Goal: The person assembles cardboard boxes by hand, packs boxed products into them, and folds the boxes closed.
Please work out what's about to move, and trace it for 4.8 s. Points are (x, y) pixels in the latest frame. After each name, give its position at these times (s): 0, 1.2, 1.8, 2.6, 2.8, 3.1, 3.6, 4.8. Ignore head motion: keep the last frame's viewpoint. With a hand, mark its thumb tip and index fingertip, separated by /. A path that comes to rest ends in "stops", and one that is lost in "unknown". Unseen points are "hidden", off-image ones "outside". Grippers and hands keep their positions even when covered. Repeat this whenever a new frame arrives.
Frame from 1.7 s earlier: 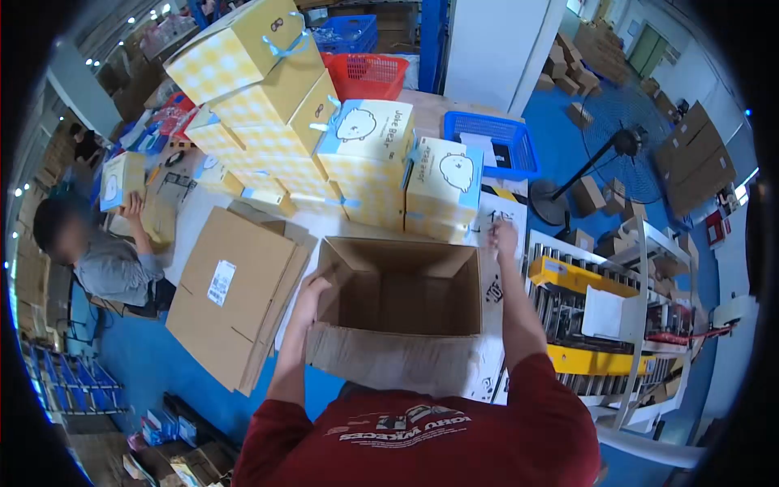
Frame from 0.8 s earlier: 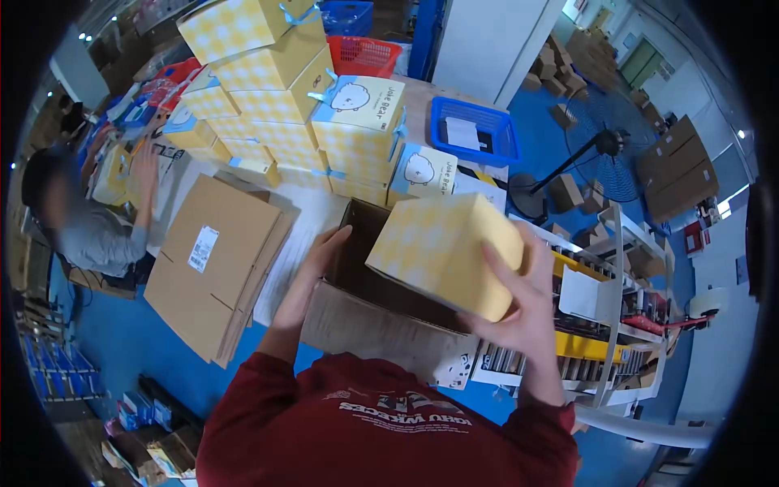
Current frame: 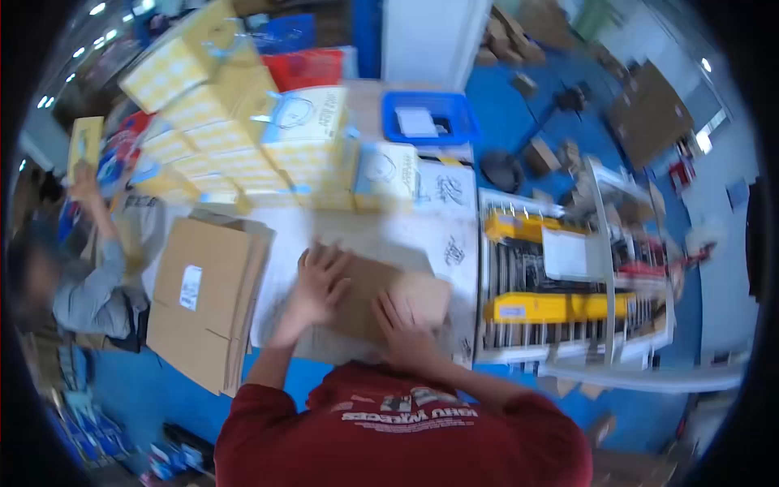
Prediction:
brown cardboard box: (201, 298) (188, 315) (362, 342) (425, 327) (422, 333) (410, 306) (400, 293) (361, 283)
yellow checked gift box: (386, 175) (386, 175) (386, 175) (386, 175) (386, 175) (386, 175) (386, 175) (439, 166)
left hand: (347, 273)/(344, 250) (197, 399)/(176, 395) (258, 344)/(263, 325) (373, 382)/(370, 358) (384, 389)/(403, 363) (373, 320)/(368, 278) (289, 294)/(320, 284) (292, 274)/(295, 260)
right hand: (375, 333)/(385, 286) (267, 261)/(267, 257) (495, 280)/(535, 235) (430, 335)/(420, 326) (429, 325)/(420, 311) (472, 331)/(468, 295) (467, 315)/(456, 293) (465, 188)/(474, 153)

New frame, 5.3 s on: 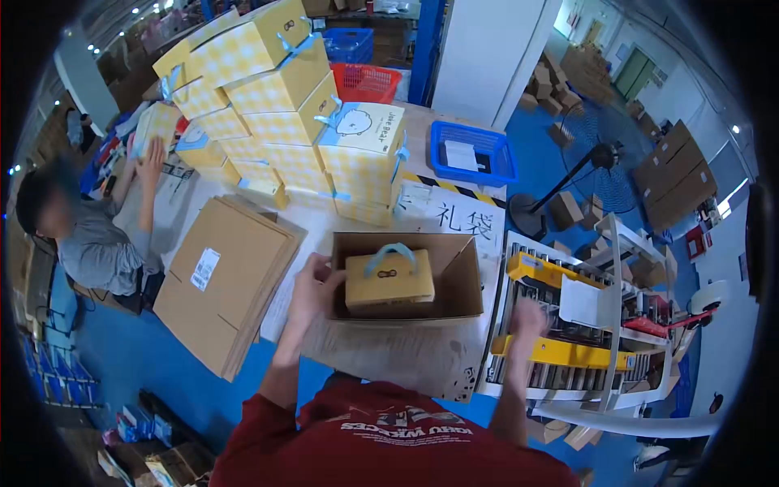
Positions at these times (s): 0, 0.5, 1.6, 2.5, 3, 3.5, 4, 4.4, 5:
brown cardboard box: (407, 280) (411, 257) (510, 288) hidden hidden hidden hidden hidden hidden
yellow checked gift box: (389, 281) (399, 262) hidden hidden hidden hidden hidden hidden hidden
brown cardboard box: (223, 282) (223, 282) (223, 282) (222, 285) (300, 298) (405, 339) (388, 357) (401, 327) (341, 291)
left hand: (347, 278)/(339, 269) (353, 265)/(343, 251) (485, 270)/(495, 256) (216, 352)/(195, 354) (217, 374)/(216, 345) (339, 365)/(350, 326) (332, 333)/(323, 293) (314, 314)/(324, 296) (288, 300)/(280, 265)
right hand: (442, 324)/(438, 304) (409, 284)/(413, 279) (511, 303)/(532, 280) (289, 264)/(292, 247) (411, 305)/(458, 253) (429, 336)/(430, 325) (433, 407)/(428, 374) (457, 281)/(458, 271) (400, 115)/(398, 120)

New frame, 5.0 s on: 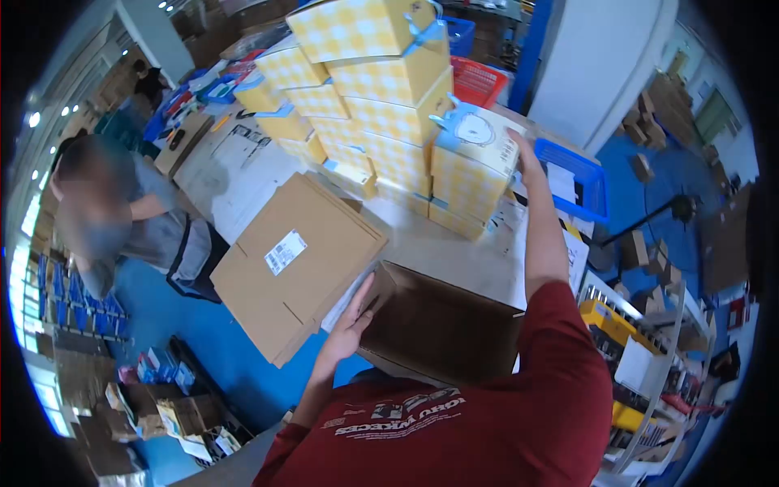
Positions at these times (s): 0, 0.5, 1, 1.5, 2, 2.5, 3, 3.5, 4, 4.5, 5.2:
brown cardboard box: (438, 326) (427, 327) (468, 371) (497, 370) (581, 385) (561, 380) (552, 427) (552, 427) hidden hidden hidden
yellow checked gift box: (477, 149) (577, 321) (502, 312) hidden hidden hidden hidden hidden hidden hidden hidden
brown cardboard box: (296, 262) (296, 262) (296, 262) (296, 262) (296, 262) (296, 262) (296, 262) (294, 261) (415, 320) (488, 361) (477, 336)
left hand: (373, 317)/(370, 278) (390, 310)/(388, 268) (431, 328)/(434, 287) (459, 308)/(465, 275) (544, 324)/(549, 314) (561, 333)/(572, 328) (484, 326)/(493, 316) (269, 338)/(258, 339) (295, 378)/(289, 348) (440, 384)/(452, 340) (397, 311)/(409, 308)
right hand: (518, 132)/(512, 135) (565, 319)/(637, 264) (548, 340)/(542, 336) (490, 330)/(513, 294) (560, 345)/(581, 322) (571, 357)/(596, 342) (552, 317)/(556, 302) (358, 246)/(371, 223) (532, 363)/(575, 319) (491, 379)/(492, 359) (552, 354)/(541, 343)

